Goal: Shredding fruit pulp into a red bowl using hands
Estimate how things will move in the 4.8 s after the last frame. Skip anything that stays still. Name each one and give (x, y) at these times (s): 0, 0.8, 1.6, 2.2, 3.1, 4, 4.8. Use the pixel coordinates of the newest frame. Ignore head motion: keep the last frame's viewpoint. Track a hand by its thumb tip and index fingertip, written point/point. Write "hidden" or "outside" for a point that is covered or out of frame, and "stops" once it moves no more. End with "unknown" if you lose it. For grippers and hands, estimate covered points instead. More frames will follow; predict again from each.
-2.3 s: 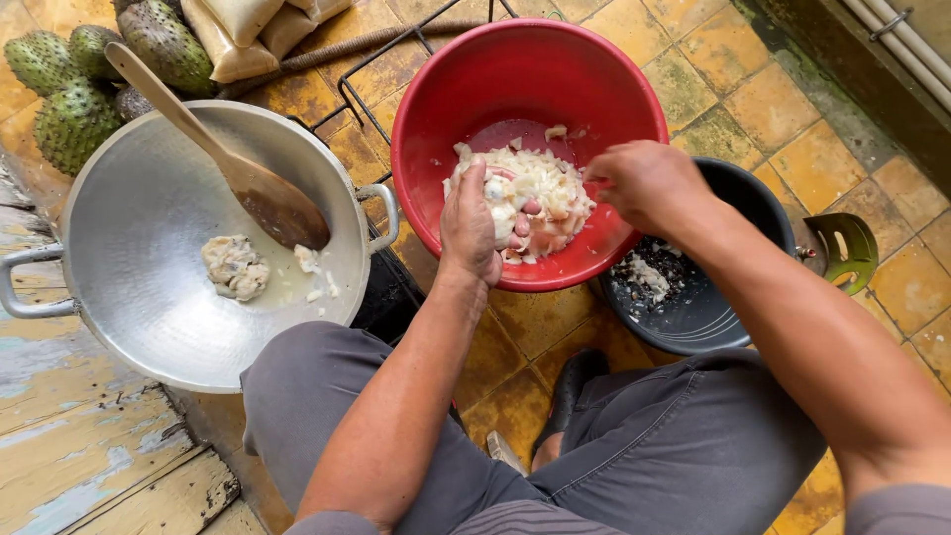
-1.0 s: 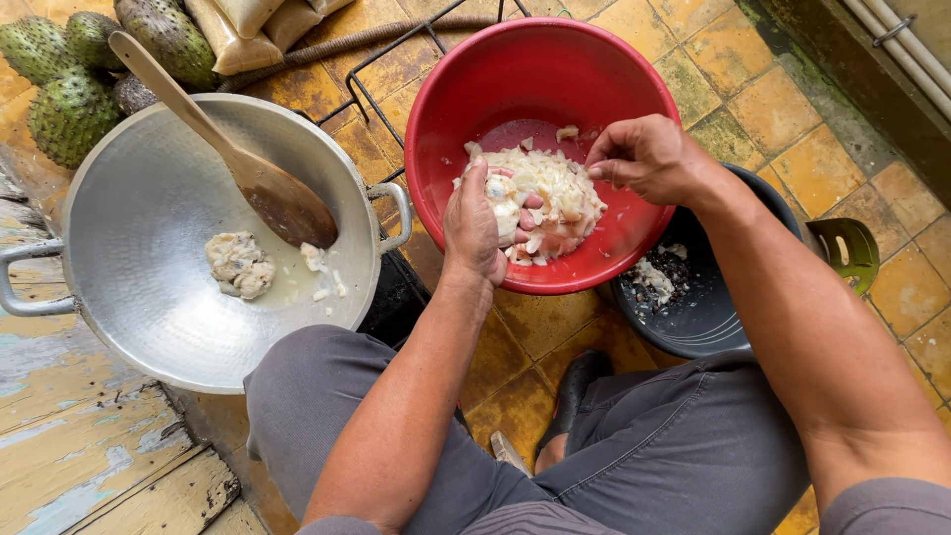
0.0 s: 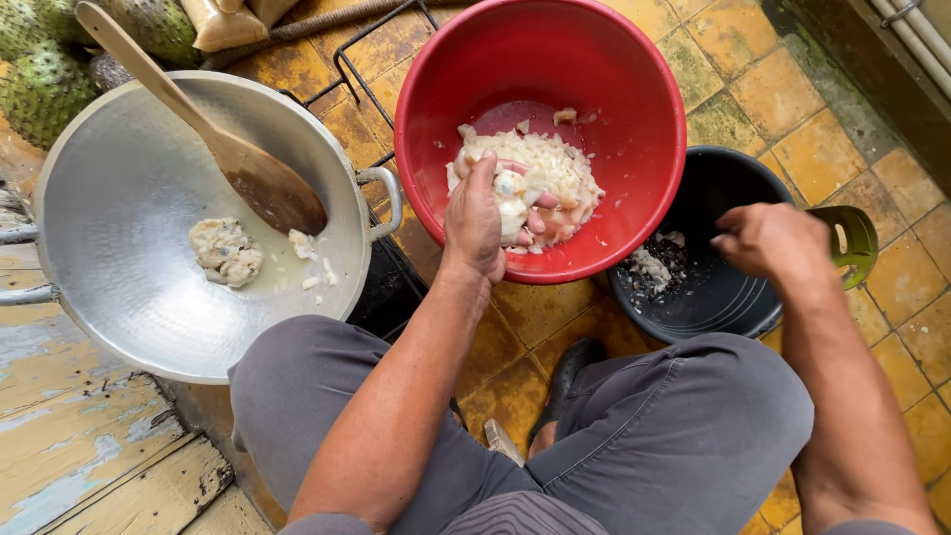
handful of white soursop pulp: (510, 202) (546, 202) (546, 197) (539, 185) (526, 207) (492, 193) (515, 193)
left hand: (486, 156)/(517, 166) (547, 197)/(550, 170) (561, 186)/(548, 159) (564, 189)/(542, 169) (528, 167)/(523, 159) (476, 177)/(476, 155) (511, 182)/(500, 170)
right hand: (736, 244)/(729, 224) (597, 184)/(586, 177) (570, 193)/(560, 178) (613, 180)/(602, 169) (561, 190)/(562, 179) (572, 175)/(572, 181) (663, 140)/(665, 139)

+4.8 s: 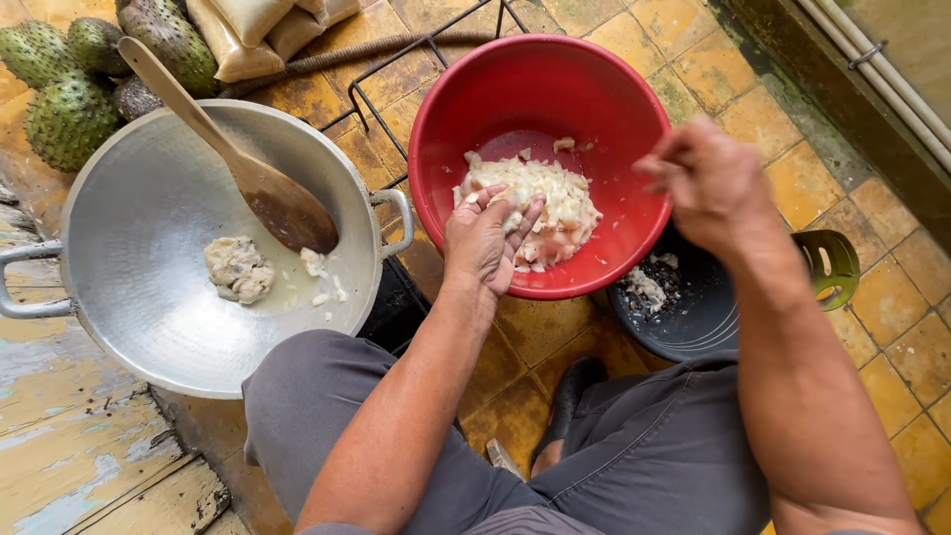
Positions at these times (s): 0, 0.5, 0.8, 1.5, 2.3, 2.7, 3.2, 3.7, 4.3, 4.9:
left hand: (509, 201)/(498, 191) (531, 208)/(511, 186) (536, 209)/(514, 186) (551, 214)/(523, 197) (564, 218)/(528, 197) (559, 216)/(526, 196) (548, 209)/(521, 198) (556, 212)/(531, 201) (566, 218)/(535, 191) (549, 207)/(519, 192)
right hand: (650, 162)/(651, 162) (731, 232)/(703, 228) (735, 222)/(727, 219) (568, 230)/(563, 219) (566, 230)/(572, 217) (569, 213)/(568, 200) (560, 215)/(556, 204) (574, 208)/(575, 198) (566, 209)/(562, 196) (567, 204)/(562, 191)

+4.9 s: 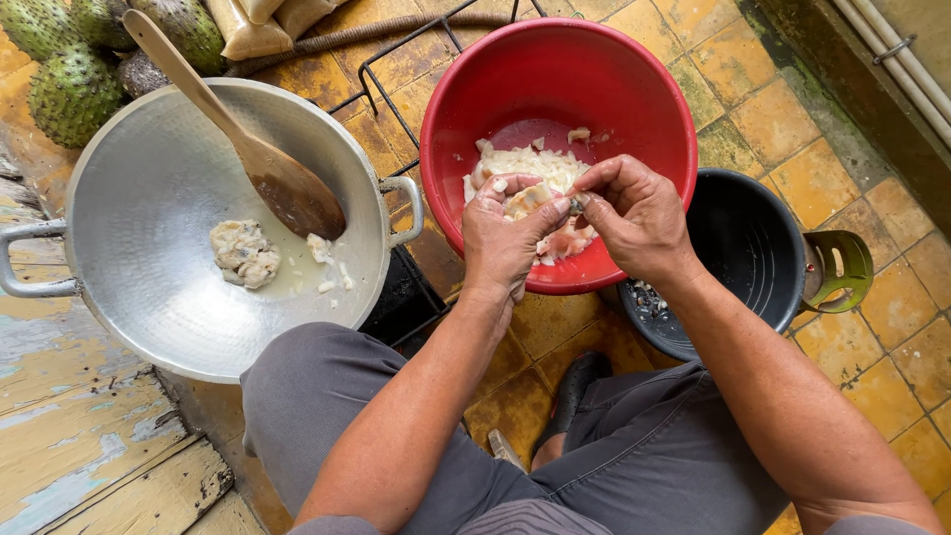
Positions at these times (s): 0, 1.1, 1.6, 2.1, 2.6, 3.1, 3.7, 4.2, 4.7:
handful of white soursop pulp: (533, 202) (540, 217) (545, 225) (557, 225) (552, 221) (554, 220) (552, 224) (555, 211) (548, 206)
left hand: (565, 202)/(533, 185) (545, 197)/(531, 184) (535, 203)/(527, 180) (537, 201)/(532, 185) (545, 210)/(552, 186) (550, 200)/(548, 191) (552, 214)/(547, 200) (554, 206)/(551, 194) (555, 202)/(547, 191)
right hand: (582, 200)/(578, 186) (586, 192)/(582, 181) (575, 199)/(575, 189) (569, 213)/(572, 206) (594, 203)/(599, 195) (573, 215)/(578, 205) (570, 215)/(573, 220) (594, 204)/(590, 205) (600, 201)/(595, 198)

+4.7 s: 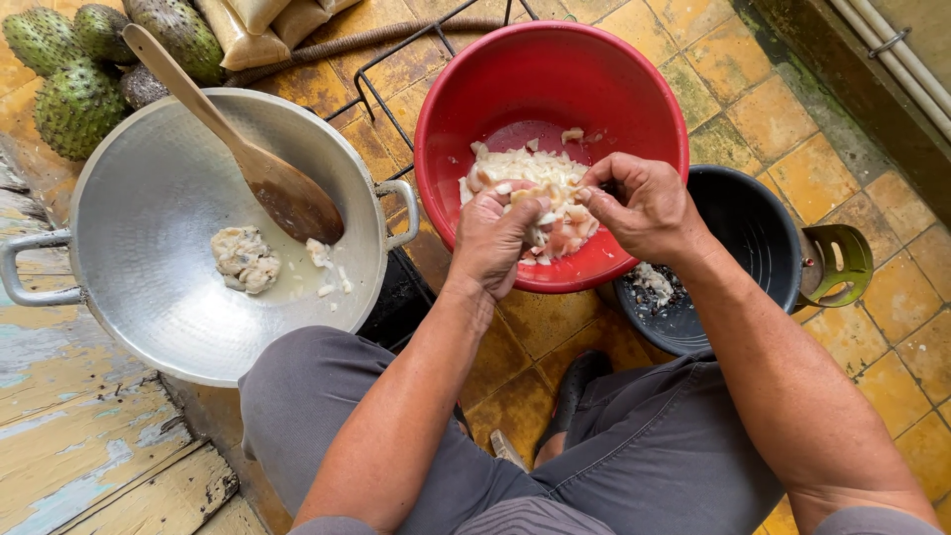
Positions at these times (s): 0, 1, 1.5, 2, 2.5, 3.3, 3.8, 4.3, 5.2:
handful of white soursop pulp: (538, 205) (516, 199) (504, 197) (525, 208) (554, 217) (539, 214) stops
left hand: (544, 201)/(537, 190) (516, 189)/(507, 180) (508, 185)/(501, 178) (513, 193)/(522, 177) (559, 208)/(561, 196) (534, 201)/(536, 182) (549, 209)/(541, 194) (548, 209)/(535, 191) (555, 212)/(546, 204)
right hand: (588, 198)/(584, 196) (567, 196)/(556, 207) (608, 195)/(606, 187) (727, 232)/(716, 222) (574, 207)/(571, 187) (601, 184)/(590, 175) (561, 207)/(553, 199) (582, 206)/(575, 194) (555, 200)/(545, 195)

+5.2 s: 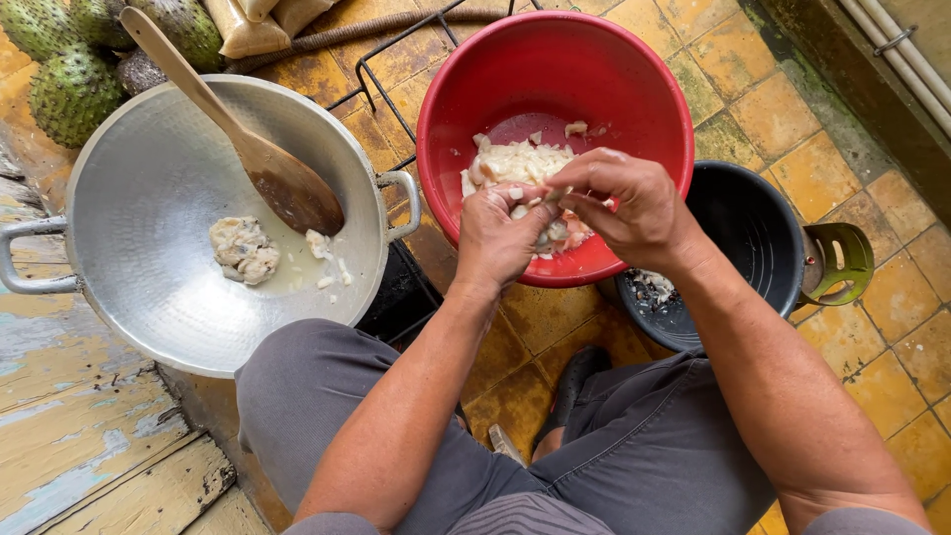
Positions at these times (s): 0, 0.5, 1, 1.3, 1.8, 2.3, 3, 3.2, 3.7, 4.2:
handful of white soursop pulp: (545, 213) (547, 221) (543, 221) (526, 198) (538, 194) (543, 188) (560, 191) (568, 189) (552, 186) (534, 187)
left hand: (560, 206)/(551, 198) (573, 202)/(563, 215) (541, 200)/(540, 196) (535, 217)/(522, 173) (528, 205)/(524, 167) (527, 194)/(539, 159) (558, 211)/(554, 171) (555, 200)/(557, 181) (552, 191)/(538, 171) (551, 194)/(535, 168)
right hand: (560, 194)/(551, 188) (577, 204)/(568, 207) (590, 183)/(589, 168) (586, 176)/(577, 171) (568, 197)/(567, 178) (539, 207)/(556, 184) (581, 186)/(584, 167) (589, 179)/(593, 160) (580, 206)/(582, 183) (587, 186)/(586, 173)

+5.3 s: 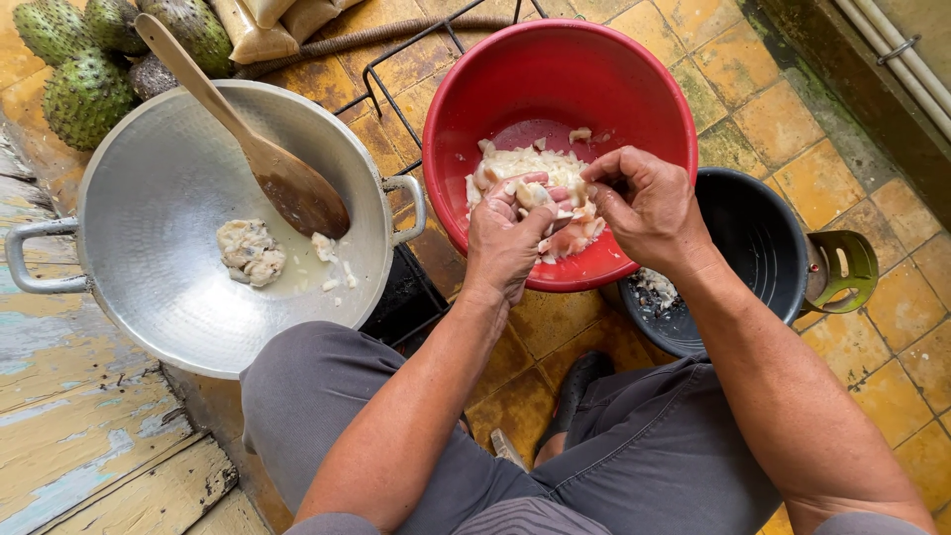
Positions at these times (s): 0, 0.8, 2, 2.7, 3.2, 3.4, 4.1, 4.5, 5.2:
handful of white soursop pulp: (535, 196) (532, 201) (541, 205) (536, 200) (534, 189) (534, 178) (532, 177) (539, 186) (548, 189)
left hand: (562, 202)/(549, 183) (556, 212)/(563, 200) (554, 211)/(553, 209) (550, 204)/(532, 188) (542, 189)/(524, 176) (545, 191)/(530, 177) (528, 181)/(528, 178) (552, 197)/(555, 192) (550, 197)/(552, 192)
right hand: (590, 193)/(588, 182) (557, 206)/(556, 196) (571, 205)/(566, 204) (569, 198)/(564, 187) (587, 175)/(575, 170) (569, 189)/(558, 174) (576, 183)/(574, 172) (562, 195)/(559, 181) (573, 192)/(569, 186)

